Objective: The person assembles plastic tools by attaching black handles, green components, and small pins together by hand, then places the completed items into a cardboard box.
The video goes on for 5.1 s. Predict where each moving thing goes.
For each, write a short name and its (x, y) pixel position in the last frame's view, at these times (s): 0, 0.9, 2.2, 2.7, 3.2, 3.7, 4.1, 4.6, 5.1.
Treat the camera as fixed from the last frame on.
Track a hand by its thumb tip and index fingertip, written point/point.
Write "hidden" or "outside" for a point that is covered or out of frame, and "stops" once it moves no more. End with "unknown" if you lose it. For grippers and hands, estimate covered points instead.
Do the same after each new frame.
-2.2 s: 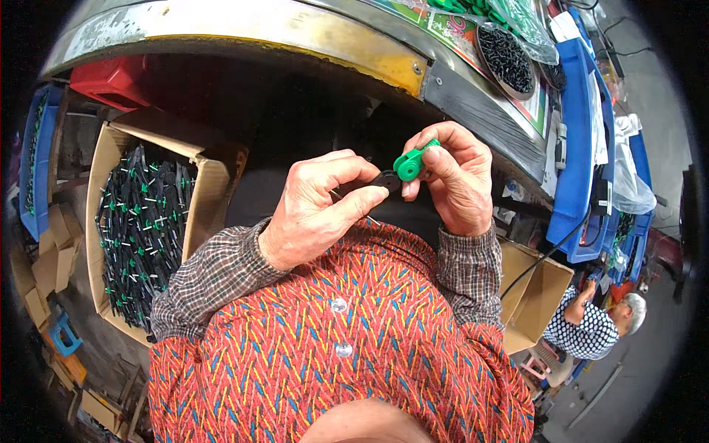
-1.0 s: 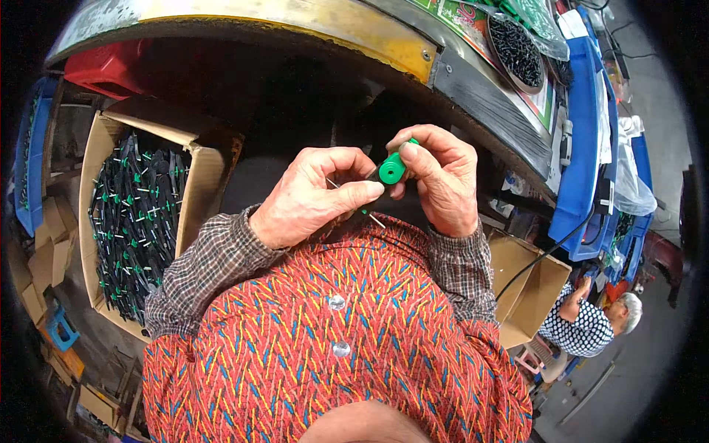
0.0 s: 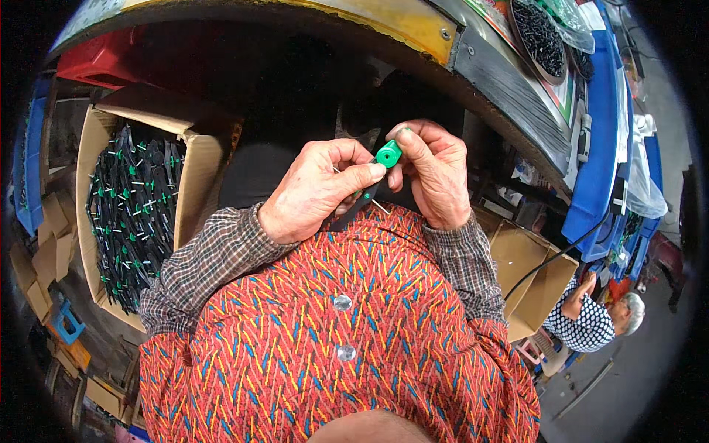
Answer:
black plastic handle assembly with metal pins: (363, 199) (369, 173) (370, 170) (375, 181) (370, 184) (368, 152) (369, 158) (360, 155) outside
green plastic threaded connector: (389, 154) (399, 123) (400, 117) (408, 126) (405, 128) (399, 123) (399, 126) (413, 124) outside
small black pin: hidden hidden hidden (425, 143) (400, 142) (387, 135) (394, 136) hidden hidden
left hand: (380, 170)/(374, 179) (385, 150)/(380, 146) (385, 143)/(383, 140) (393, 151)/(389, 151) (390, 158)/(388, 154) (376, 152)/(375, 138) (379, 155)/(383, 150) (376, 163)/(374, 119) outside
right hand: (403, 133)/(390, 135) (540, 94)/(550, 83) (544, 79)/(546, 66) (426, 148)/(442, 137) (397, 156)/(414, 144) (381, 149)/(402, 139) (388, 146)/(391, 107) (413, 114)/(408, 112) (456, 50)/(456, 28)

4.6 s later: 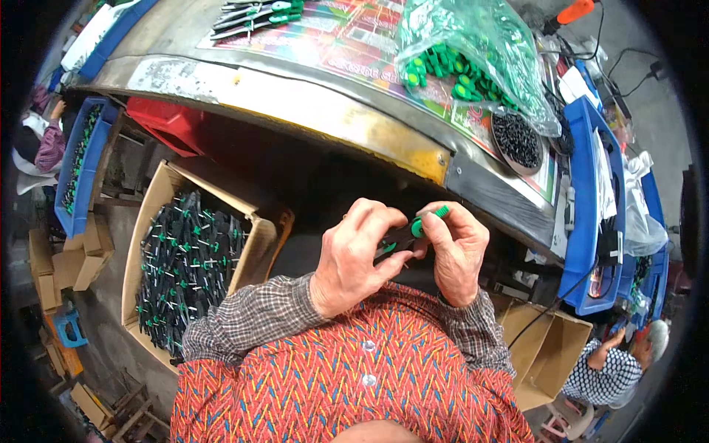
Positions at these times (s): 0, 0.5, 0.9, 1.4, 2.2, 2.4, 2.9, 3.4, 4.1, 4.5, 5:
black plastic handle assembly with metal pins: (391, 244) (293, 94) outside outside hidden hidden hidden hidden hidden hidden hidden
green plastic threaded connector: (425, 223) (328, 76) outside outside hidden hidden hidden hidden hidden hidden hidden
black plastic handle assembly with metal pins: hidden hidden hidden hidden hidden hidden hidden (187, 326) (176, 332) (170, 292) (200, 248)
left hand: (401, 249)/(400, 220) (299, 99)/(301, 73) outside outside (144, 221)/(142, 211) (139, 290)/(137, 285) (170, 324)/(167, 322) (183, 328)/(176, 322) (162, 331)/(156, 327) (159, 294)/(156, 293) (185, 256)/(185, 245)
right hand: (425, 216)/(422, 214) (451, 170)/(451, 153) (449, 164)/(448, 155) (451, 168)/(449, 160) (478, 146)/(475, 134) (477, 143)/(475, 130) (482, 140)/(484, 127) (486, 143)/(485, 132) (489, 148)/(486, 134) (490, 149)/(493, 138) (450, 173)/(448, 162)

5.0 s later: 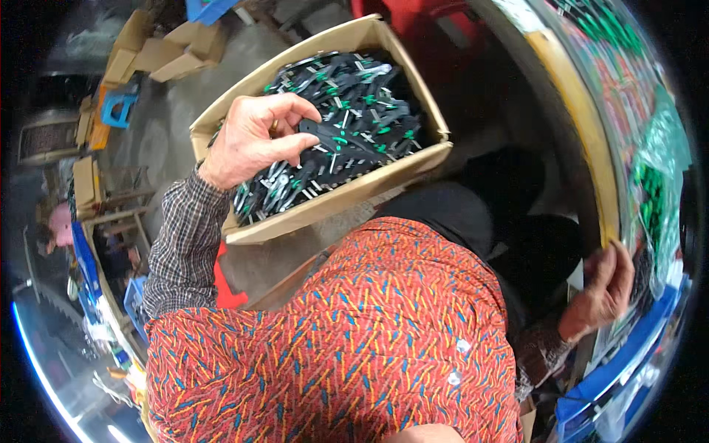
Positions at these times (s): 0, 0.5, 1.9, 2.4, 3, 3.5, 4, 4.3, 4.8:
black plastic handle assembly with metal pins: (336, 140) (519, 238) (542, 267) (558, 277) (561, 278) (555, 279) (559, 285) (555, 290) (549, 297)
small black plastic insert with thin stem: hidden hidden hidden hidden hidden hidden (646, 299) (618, 320) (583, 292)
left hand: (310, 140)/(313, 124) (514, 217)/(528, 207) (558, 257)/(562, 254) (570, 270)/(567, 269) (574, 274)/(569, 272) (568, 274)/(562, 273) (573, 280)/(566, 278) (570, 284)/(564, 283) (564, 290)/(562, 287)
right hand: (608, 251)/(610, 240) (517, 249)/(526, 227) (534, 274)/(552, 265) (582, 304)/(595, 296) (641, 303)/(646, 301) (636, 293)/(641, 293) (645, 306)/(648, 305) (620, 323)/(625, 320) (585, 296)/(587, 294)

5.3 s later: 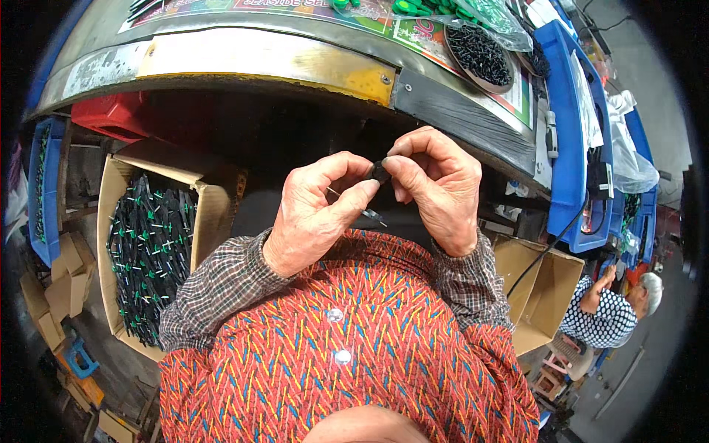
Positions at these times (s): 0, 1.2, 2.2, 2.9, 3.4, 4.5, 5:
black plastic handle assembly with metal pins: (369, 208) (352, 218) (347, 195) (346, 200) stops
small black plastic insert with thin stem: (382, 162) (361, 175) (364, 148) stops
left hand: (372, 189)/(371, 180) (360, 188)/(357, 193) (345, 168)/(354, 172) (345, 173)/(353, 170) (348, 175)/(356, 171) (345, 172)/(352, 170) (345, 173)/(351, 169)
right hand: (388, 161)/(391, 156) (365, 173)/(367, 175) (353, 197)/(354, 191) (358, 185)/(354, 190) stops

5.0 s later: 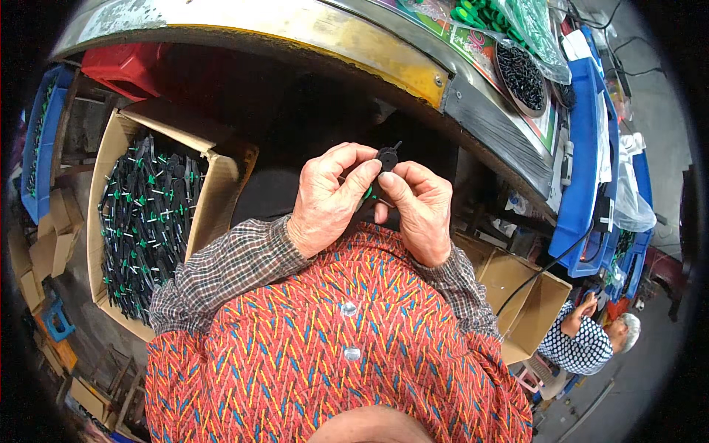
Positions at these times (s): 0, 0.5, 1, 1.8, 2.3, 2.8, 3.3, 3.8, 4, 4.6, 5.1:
black plastic handle assembly with metal pins: (369, 193) (366, 193) (366, 192) (366, 191) (363, 195) (369, 206) (381, 188) (376, 169) (367, 166) (359, 157) (365, 173)
small black plastic insert with thin stem: (395, 147) (391, 147) (391, 147) (391, 146) (390, 149) (396, 145) (402, 142) (408, 138) (399, 130) (385, 121) (395, 133)
green plastic threaded connector: hidden hidden hidden hidden hidden hidden hidden (471, 13) (471, 13) (468, 18) (457, 92)
left hand: (376, 166)/(381, 163) (372, 166)/(378, 164) (371, 165)/(378, 166) (373, 164)/(380, 168) (374, 164)/(377, 167) (385, 178)/(385, 183) (383, 181)/(382, 176) (387, 162)/(387, 158) (378, 156)/(378, 153) (365, 146)/(363, 146) (371, 162)/(371, 158)
right hand: (385, 176)/(379, 183) (379, 177)/(375, 185) (379, 174)/(375, 185) (380, 173)/(375, 180) (383, 174)/(381, 180) (403, 157)/(391, 161) (394, 164)/(394, 161) (455, 118)/(455, 109) (485, 43)/(488, 37) (467, 26)/(468, 12) (457, 104)/(456, 82)

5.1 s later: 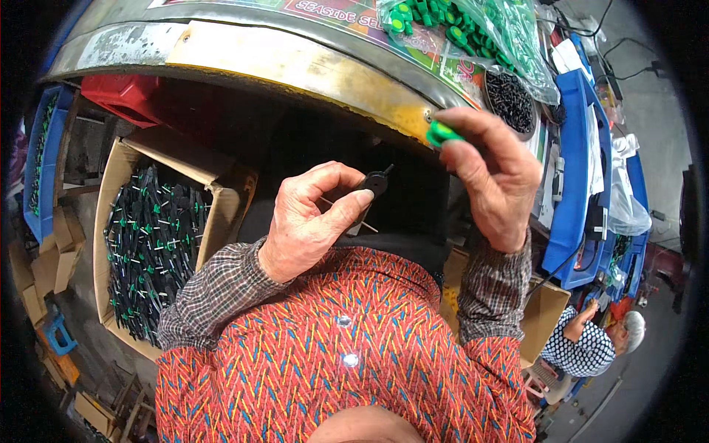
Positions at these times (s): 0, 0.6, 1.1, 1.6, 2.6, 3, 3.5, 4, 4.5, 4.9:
black plastic handle assembly with metal pins: (361, 208) (380, 234) (377, 238) (378, 237) (364, 248) (362, 243) (363, 224) (365, 214) (366, 215) (366, 222)
green plastic threaded connector: (443, 135) (430, 210) (416, 226) (412, 230) (386, 213) (384, 207) (384, 187) (387, 176) stops
left hand: (366, 198)/(367, 194) (387, 233)/(386, 225) (388, 239)/(387, 233) (381, 240)/(383, 228) (378, 224)/(374, 232) (376, 219)/(374, 226) (371, 207)/(371, 205) (374, 192)/(375, 196) (375, 194)/(374, 194) (376, 199)/(377, 198)
right hand: (445, 144)/(444, 121) (428, 205)/(428, 188) (411, 222)/(408, 205) (412, 225)/(412, 213) (395, 194)/(385, 200) (394, 189)/(383, 196) (450, 186)/(457, 164) (501, 135)/(514, 120) (503, 128)/(509, 119) (505, 127)/(510, 123)

